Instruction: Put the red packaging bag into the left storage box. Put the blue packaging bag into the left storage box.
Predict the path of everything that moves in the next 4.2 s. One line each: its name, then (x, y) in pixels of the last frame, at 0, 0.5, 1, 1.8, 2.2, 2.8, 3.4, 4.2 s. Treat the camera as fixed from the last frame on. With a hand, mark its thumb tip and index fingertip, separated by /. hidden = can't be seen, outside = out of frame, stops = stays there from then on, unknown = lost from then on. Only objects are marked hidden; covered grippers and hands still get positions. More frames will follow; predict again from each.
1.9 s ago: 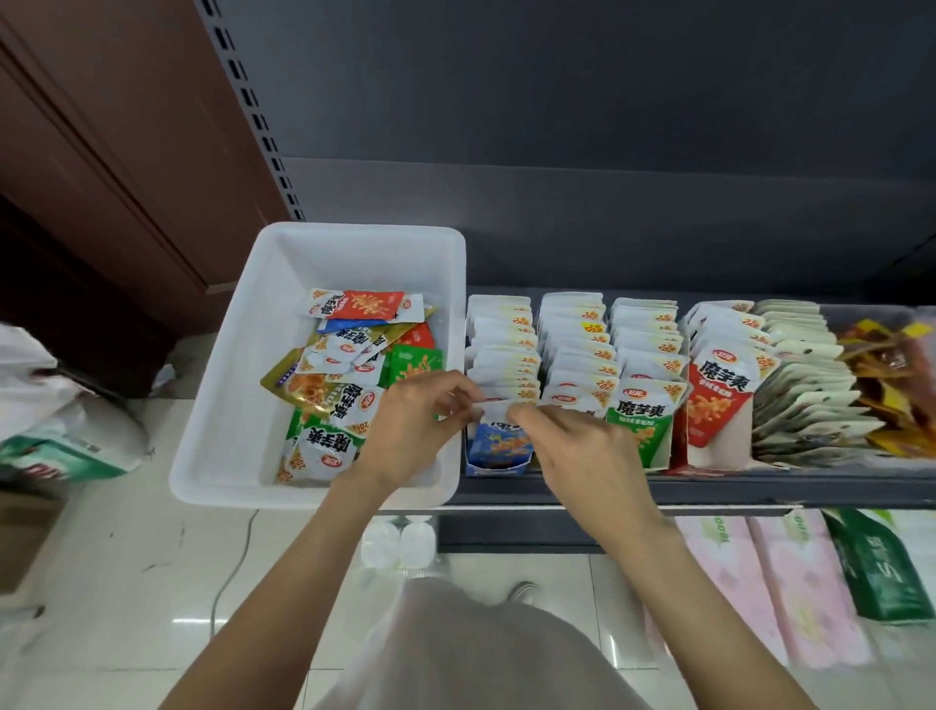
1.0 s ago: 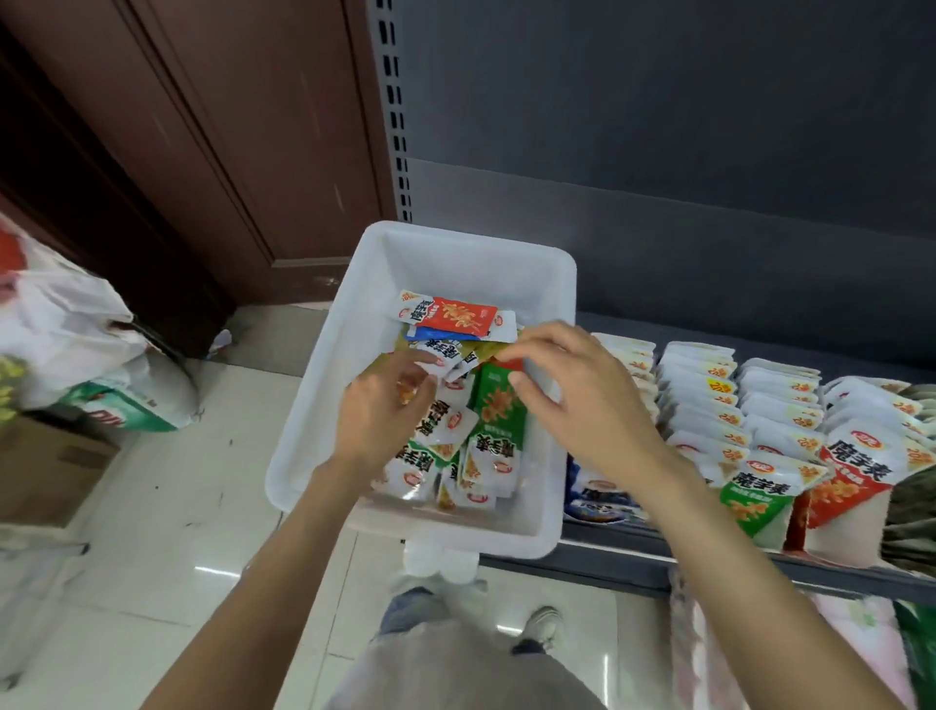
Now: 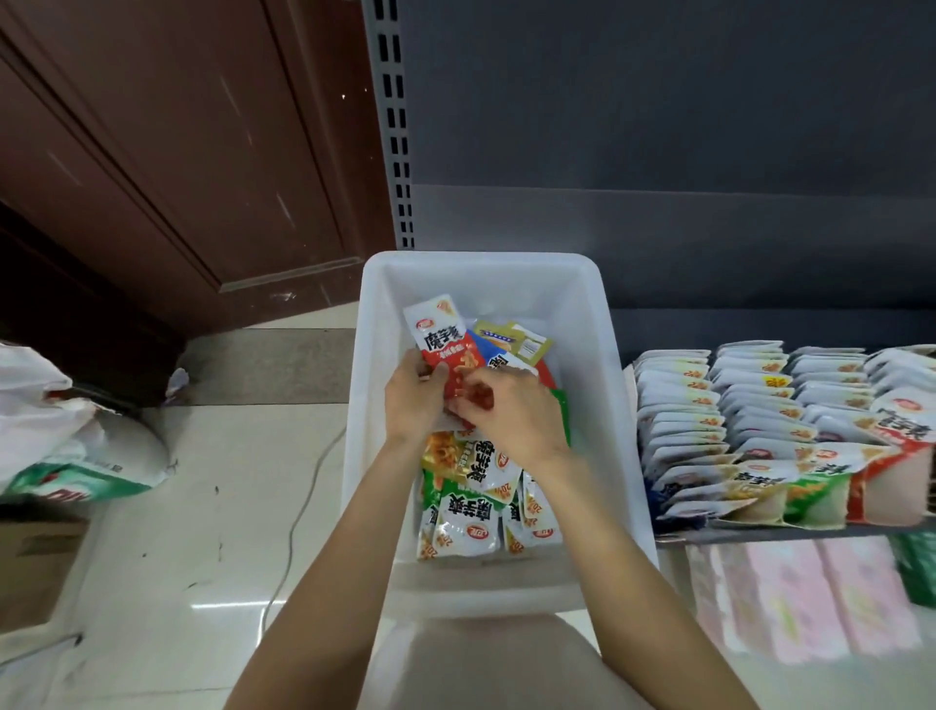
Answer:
red and white snack packet: (448, 348) (623, 425) outside (918, 448) (907, 454) stops
blue and white snack packet: (494, 354) (494, 354) (494, 354) (494, 354) (494, 354) (494, 354) (483, 360) (898, 619)
left hand: (439, 361)/(438, 359) (606, 399)/(619, 391) outside (909, 513)/(891, 468) outside (444, 437)/(439, 398) (466, 413)/(439, 367) (750, 553)/(732, 507)
right hand: (450, 391)/(461, 372) (669, 404)/(678, 376) outside outside outside (525, 407)/(497, 379) (511, 361)/(496, 353) outside

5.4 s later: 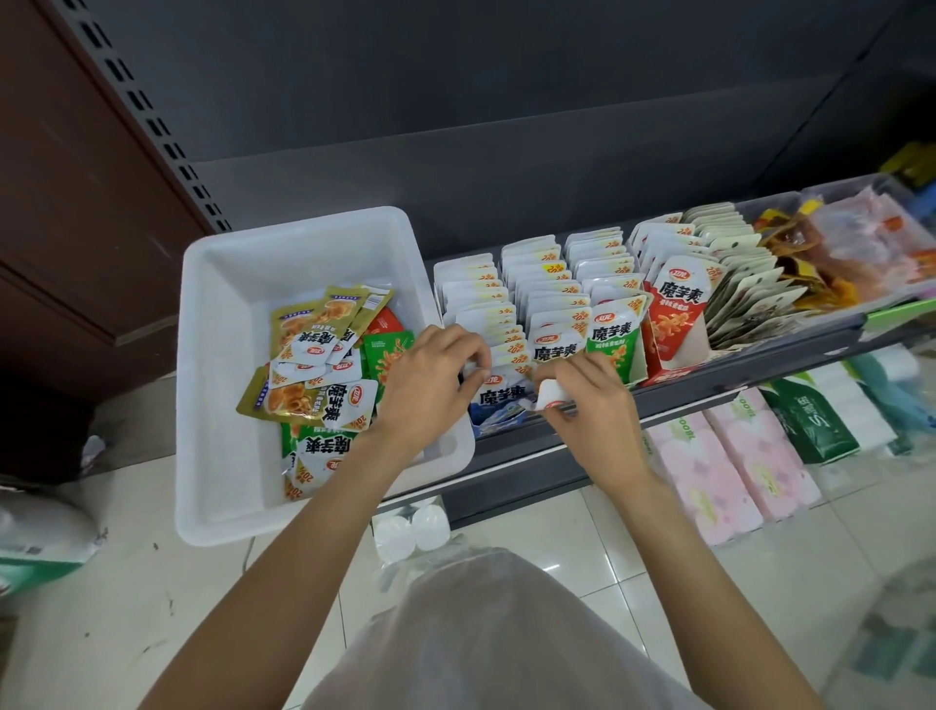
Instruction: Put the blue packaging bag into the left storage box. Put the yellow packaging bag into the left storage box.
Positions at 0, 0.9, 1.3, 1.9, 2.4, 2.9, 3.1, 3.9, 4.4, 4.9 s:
yellow and white snack packet: (323, 328) (323, 328) (323, 328) (317, 341) (276, 340) (699, 302) (614, 322) (559, 358) stops
left hand: (483, 372)/(480, 366) (476, 363)/(479, 356) (256, 357)/(260, 341) (303, 364)/(286, 372) (244, 296)/(231, 278) (497, 372)/(501, 338) (525, 391)/(526, 346) (462, 355)/(456, 328) (298, 379)/(277, 341) (303, 378)/(304, 367)
right hand: (546, 407)/(540, 378) (500, 390)/(507, 366) (330, 329)/(313, 317) (323, 383)/(310, 359) (280, 337)/(296, 340) (723, 317)/(732, 316) (634, 318)/(638, 315) (601, 332)/(625, 319) (316, 357)/(300, 319) (330, 370)/(329, 331)

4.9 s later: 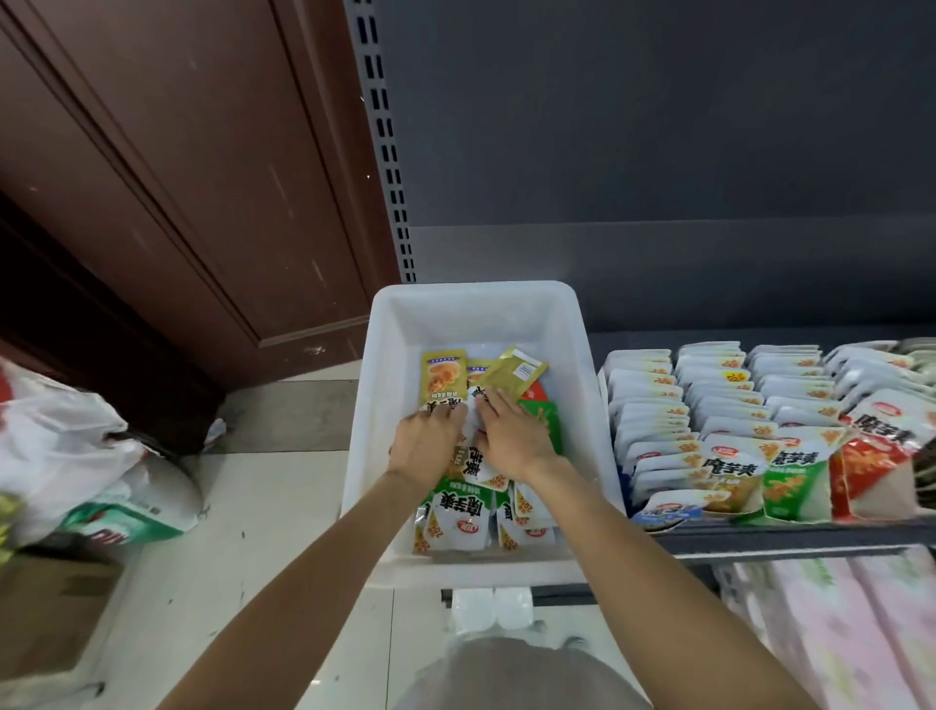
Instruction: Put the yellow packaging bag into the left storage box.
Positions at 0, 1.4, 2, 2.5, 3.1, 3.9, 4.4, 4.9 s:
yellow and white snack packet: (443, 389) (880, 453) (738, 483) (738, 483) (738, 483) (738, 483) (738, 483) hidden
yellow and white snack packet: (505, 379) (505, 379) (505, 379) (497, 393) (483, 354) (912, 438) (768, 455) (732, 481)
left hand: (449, 429)/(451, 418) (750, 480)/(733, 429) (697, 443)/(682, 422) (450, 449)/(442, 418) (477, 463)/(477, 424) (762, 463)/(786, 443) (721, 436)/(723, 429) (751, 435)/(727, 431)
right hand: (475, 427)/(478, 387) (897, 446)/(930, 431) (786, 448)/(830, 419) (524, 418)/(493, 374) (512, 361)/(506, 363) outside (801, 458)/(836, 440) (742, 480)/(767, 469)

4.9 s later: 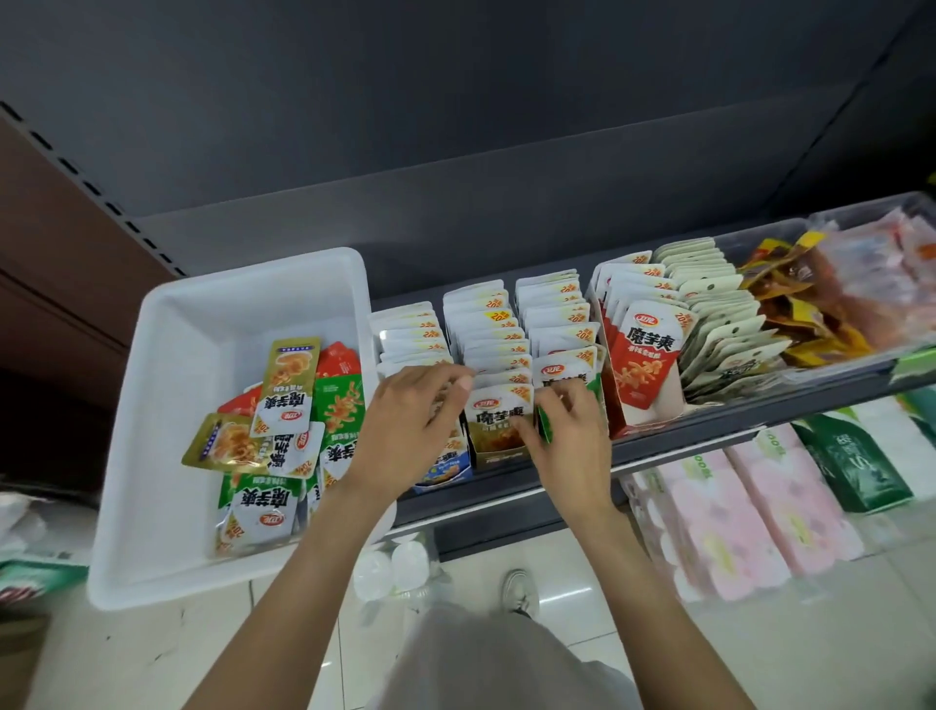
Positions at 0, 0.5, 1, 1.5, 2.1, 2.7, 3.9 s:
yellow and white snack packet: (287, 386) (287, 386) (272, 389) (229, 395) (397, 455) (541, 378) (509, 426)
left hand: (468, 378)/(473, 375) (258, 403)/(269, 388) (262, 444)/(238, 409) (233, 409)/(224, 356) (391, 458)/(395, 436) (501, 392)/(502, 382) (248, 457)/(233, 419)
right hand: (518, 416)/(536, 401) (488, 368)/(496, 351) (255, 404)/(299, 367) (230, 389)/(225, 378) (435, 397)/(424, 398) (591, 352)/(585, 345) (265, 445)/(283, 413)

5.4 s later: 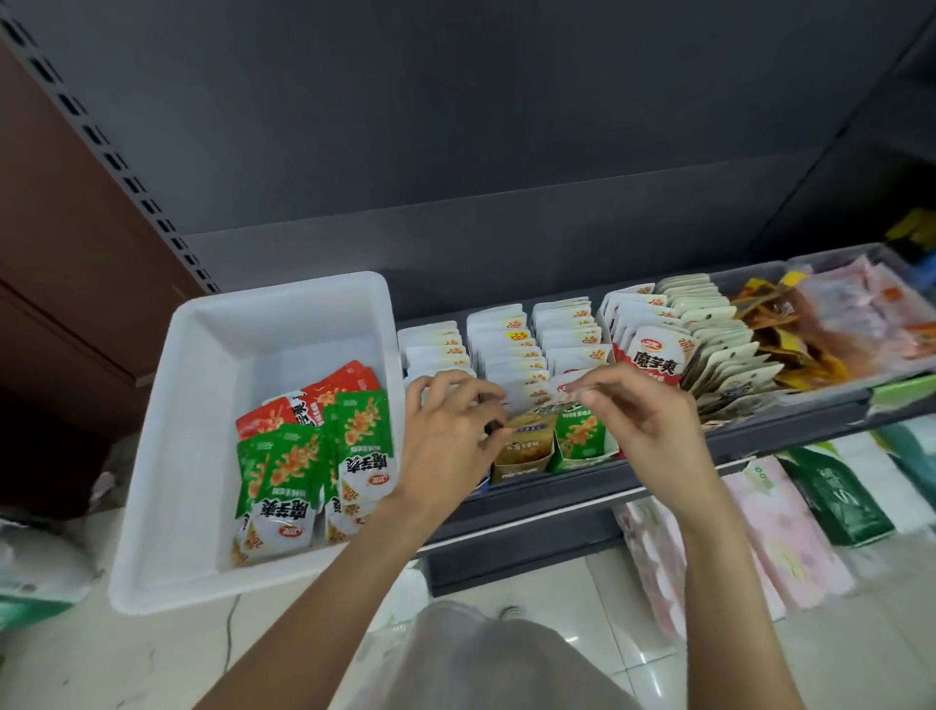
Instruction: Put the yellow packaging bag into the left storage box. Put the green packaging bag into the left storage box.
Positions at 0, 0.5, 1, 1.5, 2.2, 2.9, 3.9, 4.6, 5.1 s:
yellow and white snack packet: (538, 420) (538, 435) (522, 442) (526, 451) stops
green and white snack packet: (288, 490) (288, 490) (288, 490) (274, 486) (254, 480) (363, 387) (589, 416) (577, 422) (577, 422)
left hand: (509, 435)/(502, 425) (525, 420)/(509, 424) (499, 416)/(488, 412) (332, 407)/(312, 401) (265, 468)/(244, 438) (355, 392)/(341, 361) (571, 371)/(564, 350) (279, 478)/(258, 450) (292, 481)/(259, 450)
right hand: (577, 393)/(570, 391) (563, 405)/(555, 401) (530, 414)/(540, 400) (464, 387)/(453, 371) (279, 437)/(269, 419) (397, 406)/(404, 379) (608, 384)/(619, 379) (326, 456)/(305, 453) (298, 470)/(278, 433)

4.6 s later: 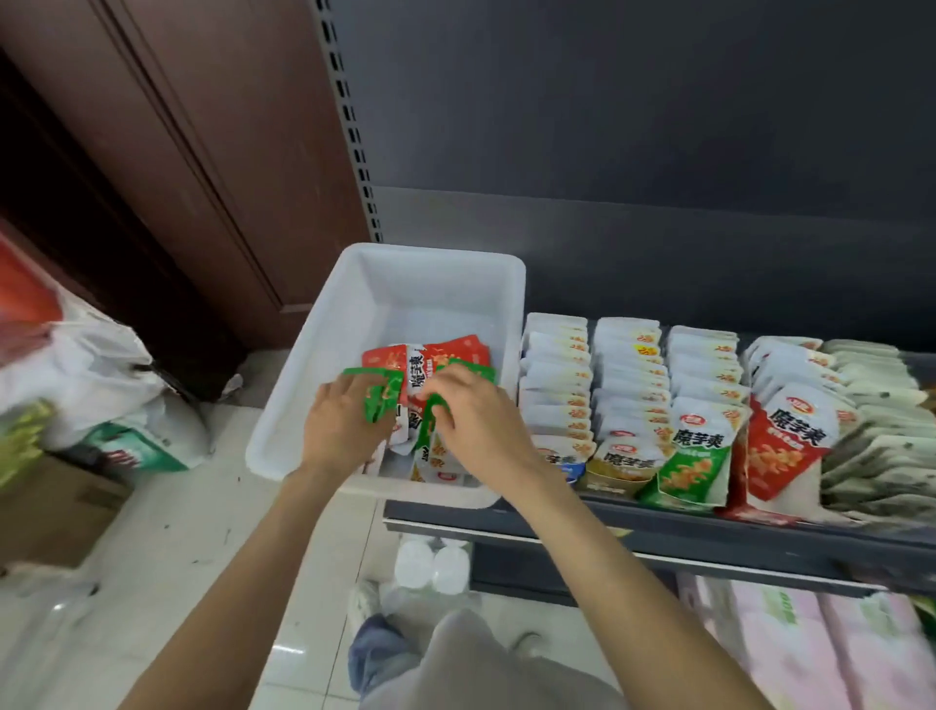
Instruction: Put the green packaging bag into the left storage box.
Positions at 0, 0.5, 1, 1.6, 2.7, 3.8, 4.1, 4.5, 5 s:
green and white snack packet: (373, 403) (366, 409) (360, 341) (629, 352) (700, 453) (691, 457) stops
green and white snack packet: (374, 425) (374, 425) (374, 425) (374, 425) (374, 425) (371, 406) (366, 333) (407, 333) (758, 396)
left hand: (387, 411)/(377, 381) (392, 420)/(372, 385) (351, 328)/(353, 299) (576, 361)/(586, 336) (713, 404)/(710, 391) (375, 392)/(363, 356) (352, 323)/(340, 308) (364, 300)/(358, 269) (700, 397)/(694, 374)
right hand: (438, 401)/(421, 392) (400, 412)/(392, 375) (396, 401)/(363, 331) (665, 343)/(675, 321) (723, 430)/(744, 416) (402, 418)/(419, 383) (385, 345)/(401, 329) (443, 330)/(441, 315) (798, 406)/(816, 380)

